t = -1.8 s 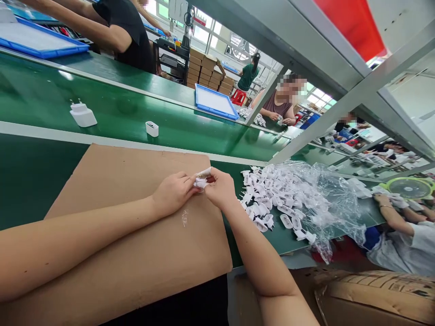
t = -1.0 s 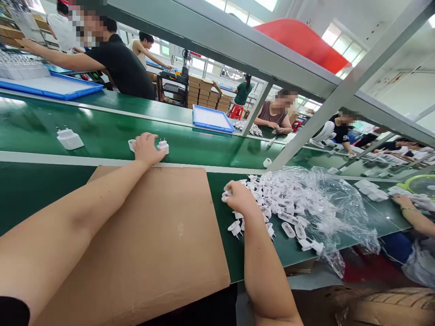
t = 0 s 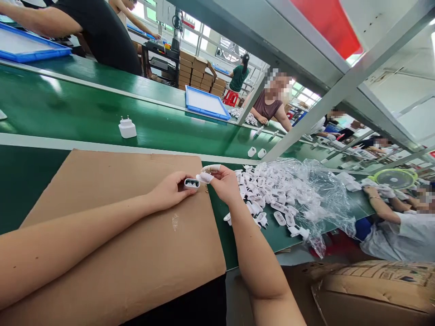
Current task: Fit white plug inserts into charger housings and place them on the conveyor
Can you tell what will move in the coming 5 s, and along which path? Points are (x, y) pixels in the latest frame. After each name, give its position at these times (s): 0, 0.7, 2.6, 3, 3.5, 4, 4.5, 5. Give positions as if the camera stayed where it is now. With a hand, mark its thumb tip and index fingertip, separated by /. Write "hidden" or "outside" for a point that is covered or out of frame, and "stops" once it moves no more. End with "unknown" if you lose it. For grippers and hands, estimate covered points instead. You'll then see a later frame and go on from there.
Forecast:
white charger housing: (192, 183) (184, 181) (170, 130) (153, 127) stops
white charger housing: (252, 152) (252, 152) (252, 152) (252, 152) (252, 152) (252, 152) (202, 145) (193, 184)
white plug insert: (205, 177) (194, 182) hidden hidden hidden hidden hidden hidden
white plug insert: hidden hidden (220, 169) (206, 177) (207, 174) (200, 185) (196, 195) (199, 182)
left hand: (196, 192)/(196, 179) (196, 190)/(194, 184) (179, 135)/(168, 129) (206, 177)/(204, 172) (203, 176)/(203, 167) (198, 150)/(191, 143) (197, 149)/(191, 148) (198, 194)/(195, 181)
right hand: (201, 177)/(203, 171) (200, 185)/(191, 177) (218, 173)/(219, 164) (203, 182)/(203, 161) (206, 178)/(206, 170) (204, 188)/(198, 183) (201, 196)/(196, 191) (202, 182)/(197, 173)

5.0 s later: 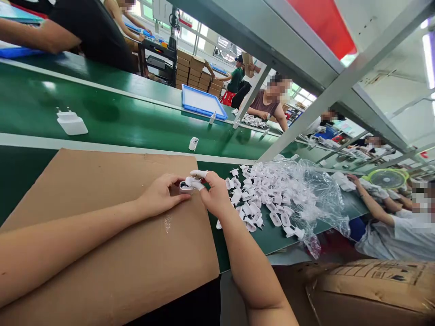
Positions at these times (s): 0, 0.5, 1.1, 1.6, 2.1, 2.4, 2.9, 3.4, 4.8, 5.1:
white charger housing: (186, 186) (182, 188) (184, 190) (185, 185) (174, 141) (163, 142) stops
white charger housing: (194, 143) (194, 143) (194, 143) (194, 143) (194, 143) (144, 139) (179, 189) (181, 187) (182, 189) (186, 190)
white plug insert: hidden hidden hidden hidden (228, 182) (221, 174) (213, 183) (200, 182) (193, 188) (192, 185)
left hand: (191, 195)/(190, 182) (189, 193)/(186, 189) (189, 192)/(188, 184) (190, 186)/(187, 184) (179, 145)/(174, 137) (148, 141)/(150, 128) (195, 189)/(184, 182) (194, 198)/(192, 184) (190, 194)/(191, 186) (191, 193)/(189, 185)
right hand: (196, 183)/(190, 173) (197, 189)/(182, 182) (197, 188)/(190, 189) (202, 181)/(209, 159) (231, 185)/(224, 175) (220, 170)/(221, 163) (214, 163)/(206, 179) (196, 181)/(199, 174) (200, 190)/(190, 184) (192, 186)/(191, 175)

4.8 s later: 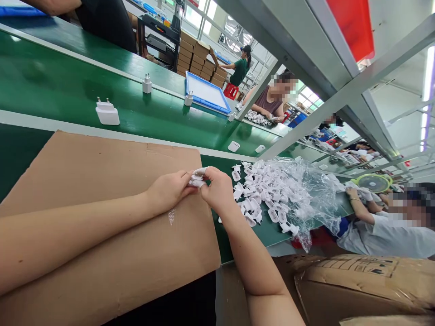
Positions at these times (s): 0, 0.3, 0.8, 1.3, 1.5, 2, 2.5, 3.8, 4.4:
white charger housing: (196, 182) (203, 184) (204, 167) (161, 120) (151, 121) (146, 159) stops
white charger housing: (234, 146) (234, 146) (234, 146) (234, 146) (234, 146) (234, 146) (234, 146) (207, 168) (198, 180)
white plug insert: hidden hidden hidden (224, 168) (218, 175) (215, 169) hidden (211, 171) (196, 178)
left hand: (195, 186)/(196, 178) (196, 186)/(194, 177) (195, 171)/(191, 166) (162, 131)/(155, 121) (154, 121)/(139, 100) (167, 163)/(163, 155) (174, 164)/(167, 163) (185, 173)/(194, 164) (189, 187)/(186, 176)
right hand: (206, 183)/(196, 176) (197, 179)/(197, 167) (223, 175)/(223, 170) (227, 175)/(219, 163) (222, 177)/(213, 167) (215, 171)/(212, 160) unknown

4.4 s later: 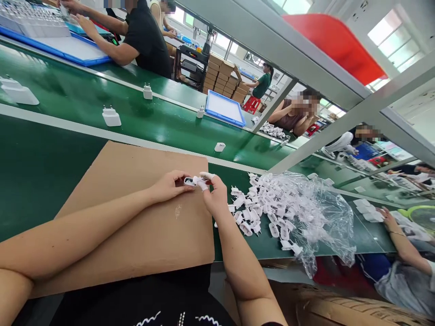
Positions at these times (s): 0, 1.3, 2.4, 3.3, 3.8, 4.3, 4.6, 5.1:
white charger housing: (190, 181) (169, 132) (117, 115) stops
white charger housing: (220, 147) (220, 147) (194, 177) (185, 180) (185, 180) (191, 183) (194, 183) (184, 141)
white plug insert: hidden (234, 189) (211, 178) (193, 183) (194, 185) (196, 185) (195, 184) hidden
left hand: (194, 189)/(194, 180) (174, 138)/(169, 135) (202, 185)/(192, 178) (195, 193)/(188, 190) (196, 193)/(188, 189) (194, 191)/(191, 186) (194, 191)/(189, 184) (189, 148)/(183, 146)
right hand: (202, 183)/(200, 173) (235, 192)/(238, 186) (209, 176)/(211, 172) (197, 187)/(189, 180) (199, 188)/(190, 180) (200, 190)/(191, 182) (197, 188)/(192, 180) (238, 191)/(237, 181)

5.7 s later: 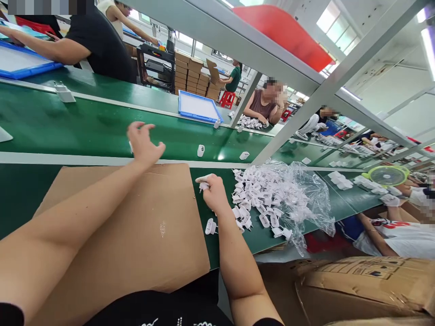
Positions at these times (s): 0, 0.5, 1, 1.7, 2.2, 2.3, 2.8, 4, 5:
white charger housing: (200, 150) (195, 149) (164, 193) (152, 194) (152, 195) (152, 194) (159, 192) hidden outside
white charger housing: (244, 155) (244, 155) (244, 155) (244, 155) (244, 155) (244, 155) (244, 155) (244, 155) (168, 169)
white plug insert: (204, 186) (196, 187) (188, 201) (171, 193) (172, 193) (171, 192) (174, 191) hidden hidden
white plug insert: hidden hidden hidden hidden hidden hidden hidden (204, 183) (178, 201)
left hand: (162, 144)/(153, 128) (197, 157)/(196, 147) (177, 202)/(169, 191) (175, 201)/(171, 197) (175, 200)/(171, 197) (175, 201)/(172, 197) (176, 200)/(171, 192) unknown
right hand: (206, 187)/(197, 181) (192, 190)/(195, 175) (190, 202)/(184, 193) (176, 195)/(166, 191) (181, 195)/(169, 193) (179, 194)/(170, 194) (183, 196)/(173, 195) (208, 187)/(203, 182) (183, 204)/(177, 201)

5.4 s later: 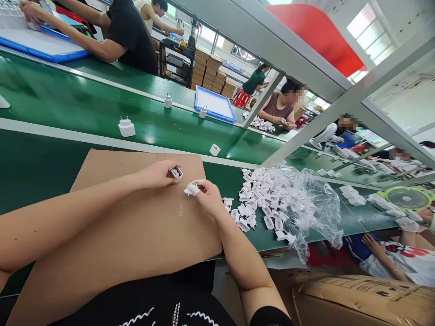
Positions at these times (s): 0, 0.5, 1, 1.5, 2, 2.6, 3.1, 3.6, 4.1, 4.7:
white charger housing: (176, 172) (165, 175) (169, 175) (166, 137) (148, 126) (148, 126) (148, 126) (148, 126) (148, 126) hidden
white charger housing: (215, 149) (215, 149) (215, 149) (215, 149) (215, 149) (189, 184) stops
white plug insert: hidden hidden hidden hidden (219, 177) (209, 177) (198, 182) (191, 184) (192, 183) (192, 179)
left hand: (181, 183)/(183, 171) (191, 190)/(187, 185) (189, 189)/(189, 179) (175, 147)/(171, 144) (181, 142)/(174, 129) (191, 189)/(198, 179) (192, 191)/(193, 183) (192, 190)/(191, 186) (192, 189)/(191, 183) (189, 189)/(193, 180)
right hand: (190, 187)/(190, 185) (192, 183)/(189, 177) (194, 186)/(189, 185) (227, 200)/(225, 188) (219, 178)/(220, 173) (207, 175)/(206, 173) (196, 180)/(198, 177) (191, 184)/(188, 178) (195, 186)/(190, 183) (257, 203)/(263, 199)

